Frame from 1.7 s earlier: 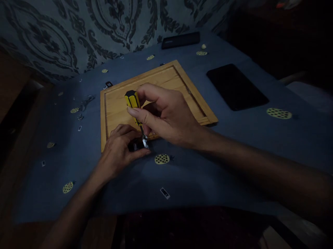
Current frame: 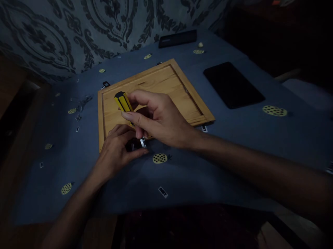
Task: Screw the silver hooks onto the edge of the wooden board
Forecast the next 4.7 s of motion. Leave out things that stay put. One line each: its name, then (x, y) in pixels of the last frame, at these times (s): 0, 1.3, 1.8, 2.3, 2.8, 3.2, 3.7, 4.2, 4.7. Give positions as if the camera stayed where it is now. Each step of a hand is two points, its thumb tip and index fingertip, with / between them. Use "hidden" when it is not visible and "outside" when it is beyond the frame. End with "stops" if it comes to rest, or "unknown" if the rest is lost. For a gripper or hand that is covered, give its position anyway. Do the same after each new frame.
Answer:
yellow and black screwdriver: (129, 113) (152, 129) stops
left hand: (149, 148)/(143, 138) (151, 150)/(145, 137) (152, 150)/(145, 137) (151, 150)/(145, 136) (152, 150)/(145, 136) (151, 152)/(140, 135) (146, 157)/(138, 136) (143, 155)/(136, 140) (144, 154)/(137, 139)
right hand: (119, 117)/(126, 115) (146, 139)/(145, 139) (146, 139)/(146, 139) (145, 137)/(152, 135) stops

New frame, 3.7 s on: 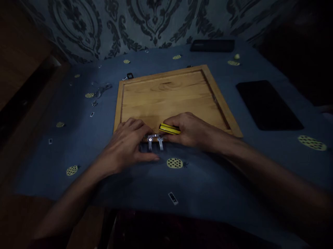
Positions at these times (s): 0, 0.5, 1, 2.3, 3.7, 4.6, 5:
yellow and black screwdriver: (173, 130) (173, 130) (173, 130) (189, 109) (185, 109) stops
left hand: (159, 158)/(155, 135) (157, 155)/(151, 138) (157, 154)/(152, 138) (165, 153)/(160, 137) stops
right hand: (161, 138)/(170, 138) (160, 138)/(169, 138) (161, 137)/(171, 138) (176, 81)/(170, 106) (179, 86)/(184, 105) (178, 90)/(186, 107) (175, 91)/(184, 106)

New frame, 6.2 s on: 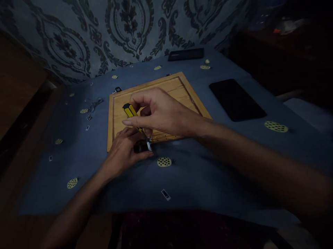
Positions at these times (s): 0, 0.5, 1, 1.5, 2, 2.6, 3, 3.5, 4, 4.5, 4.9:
yellow and black screwdriver: (135, 120) (132, 120) (132, 115) (138, 112) (138, 116) (135, 119) (137, 110) (138, 113) (137, 115) (137, 117) (134, 117)
right hand: (125, 124)/(141, 117) (123, 122)/(136, 124) (116, 114)/(133, 114) (124, 108)/(140, 111) (126, 111)/(141, 113) (122, 121)/(138, 118) (125, 103)/(138, 107) (128, 109)/(141, 112) (128, 111)/(142, 114) (125, 117)/(139, 111) (126, 114)/(127, 114)

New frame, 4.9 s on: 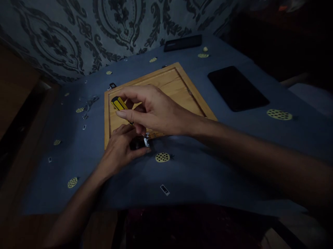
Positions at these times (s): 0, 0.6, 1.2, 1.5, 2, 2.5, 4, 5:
right hand: (117, 110)/(119, 111) (112, 110)/(125, 114) (118, 107)/(132, 111) (118, 108)/(132, 111) (119, 107)/(133, 110) (117, 106)/(131, 110) (120, 117)/(134, 120) (115, 110)/(138, 109)

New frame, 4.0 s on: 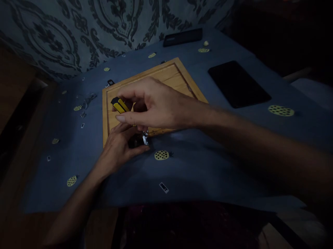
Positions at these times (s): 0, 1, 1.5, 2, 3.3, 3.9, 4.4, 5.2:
yellow and black screwdriver: (126, 113) (127, 108) (126, 111) (124, 112) (129, 104) (128, 109) (127, 110) (130, 112)
right hand: (117, 115)/(132, 117) (112, 107)/(136, 106) (112, 112)/(136, 109) (112, 113)/(131, 112) (109, 106)/(138, 103) (113, 108)/(138, 106) (114, 114)/(133, 109) (122, 121)/(139, 109)

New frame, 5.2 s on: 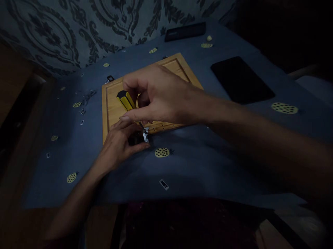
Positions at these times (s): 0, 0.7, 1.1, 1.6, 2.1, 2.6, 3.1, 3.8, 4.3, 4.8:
yellow and black screwdriver: (131, 108) (126, 103) (129, 104) (129, 106) (127, 111) (129, 108) (131, 101) (130, 106) (130, 109) (131, 95)
right hand: (123, 117)/(141, 104) (114, 109)/(135, 102) (118, 108)/(137, 103) (120, 109)/(138, 104) (123, 118)/(136, 120) (117, 114)/(135, 103) (114, 104)/(133, 97) (119, 111)/(136, 103) (122, 117)/(144, 108) (112, 98)/(140, 91)

